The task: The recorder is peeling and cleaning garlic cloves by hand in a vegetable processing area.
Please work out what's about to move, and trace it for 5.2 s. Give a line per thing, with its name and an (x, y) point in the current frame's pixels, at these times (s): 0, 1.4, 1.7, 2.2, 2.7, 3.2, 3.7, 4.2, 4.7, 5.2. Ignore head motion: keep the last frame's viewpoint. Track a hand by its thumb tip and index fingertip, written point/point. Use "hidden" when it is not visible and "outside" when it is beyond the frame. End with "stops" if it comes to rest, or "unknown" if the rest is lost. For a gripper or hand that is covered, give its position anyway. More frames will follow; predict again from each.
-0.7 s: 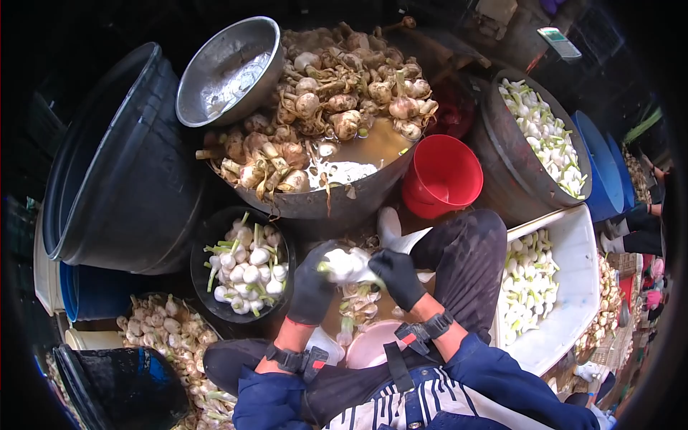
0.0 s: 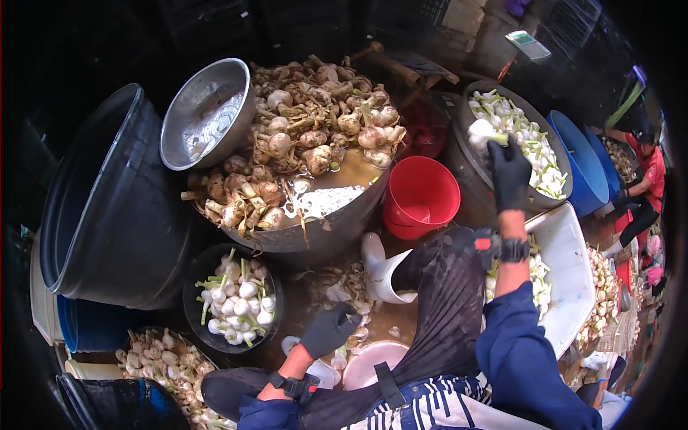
garlic bulb with short stalk: hidden (312, 278) (314, 282) (324, 290) (330, 297) (336, 301) (336, 302) (327, 311) (438, 197) hidden
left hand: (352, 319)/(347, 313) (320, 287)/(304, 272) (322, 291)/(304, 277) (324, 301)/(321, 279) (335, 302)/(336, 289) (344, 316)/(337, 291) (338, 313)/(332, 294) (320, 317)/(328, 302) (333, 307)/(336, 293) (355, 317)/(353, 308)
right hand: (487, 145)/(493, 138) (331, 283)/(333, 274) (333, 282)/(334, 279) (377, 264)/(374, 258) (348, 295)/(347, 288) (349, 296)/(350, 292) (346, 289)/(346, 289) (355, 283)/(354, 274) (447, 206)/(448, 193) (340, 183)/(349, 171)

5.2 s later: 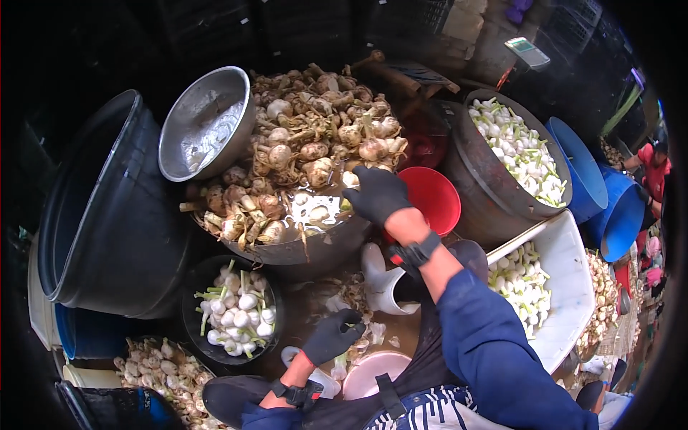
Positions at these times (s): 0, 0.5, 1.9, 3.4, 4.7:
garlic bulb with long stalk: (351, 180) (347, 186) (342, 312) (349, 312) hidden
left hand: (362, 328)/(359, 318) (339, 301)/(341, 287) (343, 323)/(337, 297) (351, 321)/(341, 303) (365, 327)/(359, 311)
right hand: (350, 192)/(360, 180) (350, 207)/(352, 174) (381, 282)/(383, 281) (360, 302)/(363, 300) (329, 208)/(333, 195)

